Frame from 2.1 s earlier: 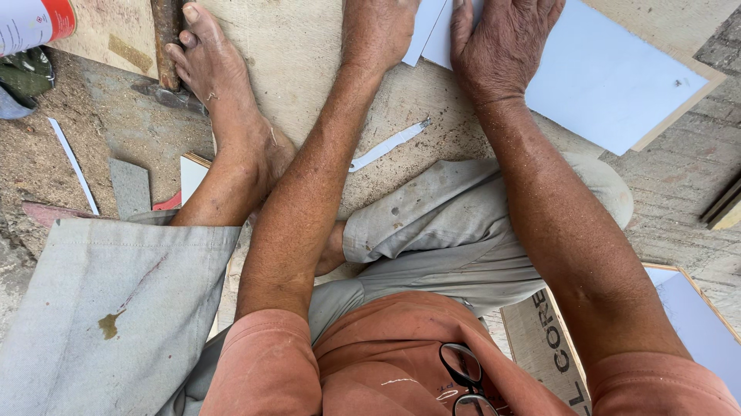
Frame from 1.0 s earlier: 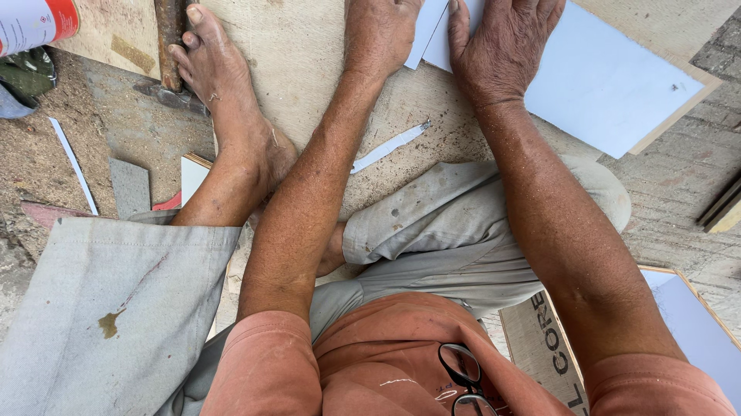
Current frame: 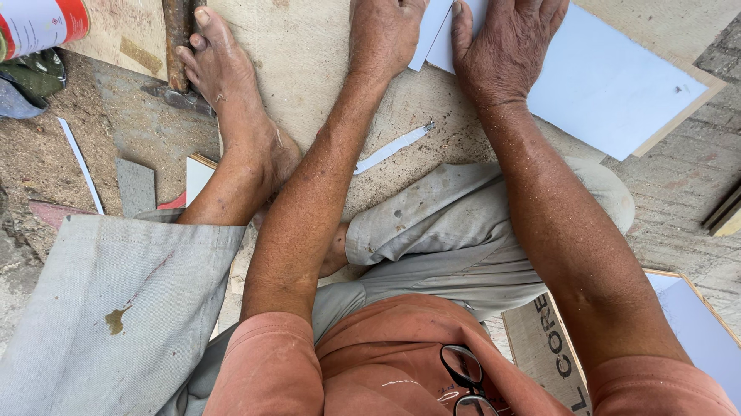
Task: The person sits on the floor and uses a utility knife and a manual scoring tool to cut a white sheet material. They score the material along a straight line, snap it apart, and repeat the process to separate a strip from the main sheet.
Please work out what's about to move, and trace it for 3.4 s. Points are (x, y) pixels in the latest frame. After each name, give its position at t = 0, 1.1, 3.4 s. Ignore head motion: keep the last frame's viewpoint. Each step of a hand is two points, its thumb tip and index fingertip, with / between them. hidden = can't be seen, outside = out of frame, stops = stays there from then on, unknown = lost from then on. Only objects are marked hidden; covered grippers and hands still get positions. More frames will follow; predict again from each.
narrow white laminate strip: (430, 29) (298, 5) (462, 47)
wide white laminate sheet: (587, 74) (587, 71) (717, 73)
left hand: outside/(415, 7) (330, 25)/outside unknown
right hand: (466, 13)/outside (476, 6)/outside outside

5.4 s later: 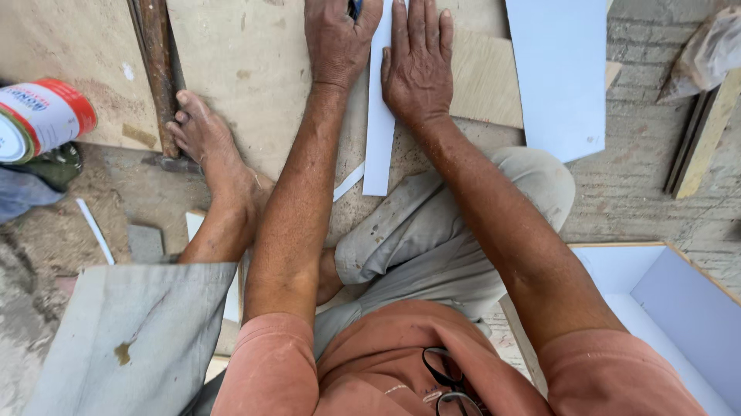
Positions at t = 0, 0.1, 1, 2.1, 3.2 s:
narrow white laminate strip: (380, 98) (377, 97) (391, 45) (382, 103) (376, 122)
blue and red hand plane: hidden (359, 20) (312, 94) (312, 94) (373, 38)
right hand: (387, 49)/outside (384, 47)/outside (414, 4)/outside (409, 19)/outside (404, 39)/(407, 10)

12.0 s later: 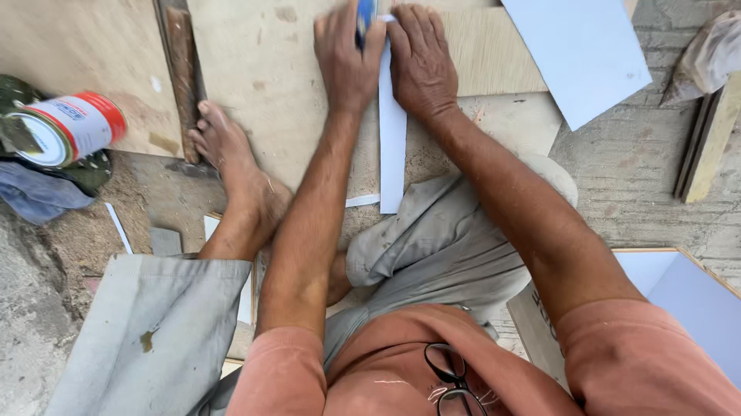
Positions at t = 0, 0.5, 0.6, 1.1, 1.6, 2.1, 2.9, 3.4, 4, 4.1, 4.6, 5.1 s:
narrow white laminate strip: (391, 118) (392, 116) (393, 116) (389, 115) (392, 98) (398, 103) (383, 65) (371, 34) (385, 44) (386, 48) (390, 58) (392, 54)
wide white laminate sheet: (579, 49) (579, 49) (579, 49) (579, 49) (628, 13) (556, 54) (548, 52) (537, 44) (528, 49) (526, 50) (515, 55) (508, 50)
blue and red hand plane: (366, 18) (371, 9) (376, 59) outside (293, 40) stops
small plywood board: (498, 51) (498, 51) (498, 51) (498, 51) (498, 51) (456, 88) (396, 50) (396, 50) hidden hidden hidden hidden
left hand: (380, 39)/(363, 18) (377, 32)/(355, 8) (378, 70)/(361, 49) outside (401, 130)/(374, 91) (403, 130)/(374, 83) unknown
right hand: (401, 49)/(394, 23) (400, 52)/(392, 22) (398, 50)/(389, 20) (393, 34)/(382, 7) (487, 4)/outside (474, 79)/(472, 2) (440, 106)/(438, 8) (427, 114)/(419, 40) (421, 102)/(411, 39) (420, 103)/(412, 40) (427, 102)/(418, 42) (429, 107)/(421, 60)

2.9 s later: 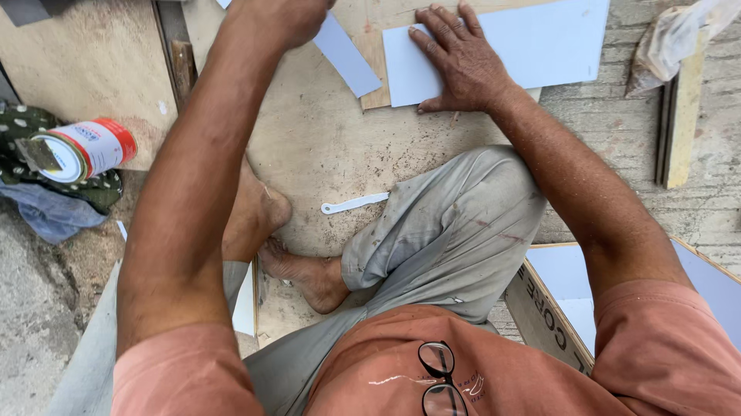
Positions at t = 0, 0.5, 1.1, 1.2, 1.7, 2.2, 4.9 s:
narrow white laminate strip: (366, 81) (352, 54) (368, 63) (368, 67) (373, 75) (374, 71) (372, 93)
wide white laminate sheet: (496, 50) (487, 45) (479, 50) (477, 51) (467, 55) (460, 52) (467, 62)
right hand: (423, 116)/(413, 29) (411, 124)/(398, 58) (405, 114)/(391, 57) (405, 115)/(391, 58) (411, 114)/(397, 59) (413, 117)/(401, 75) (410, 127)/(399, 73)

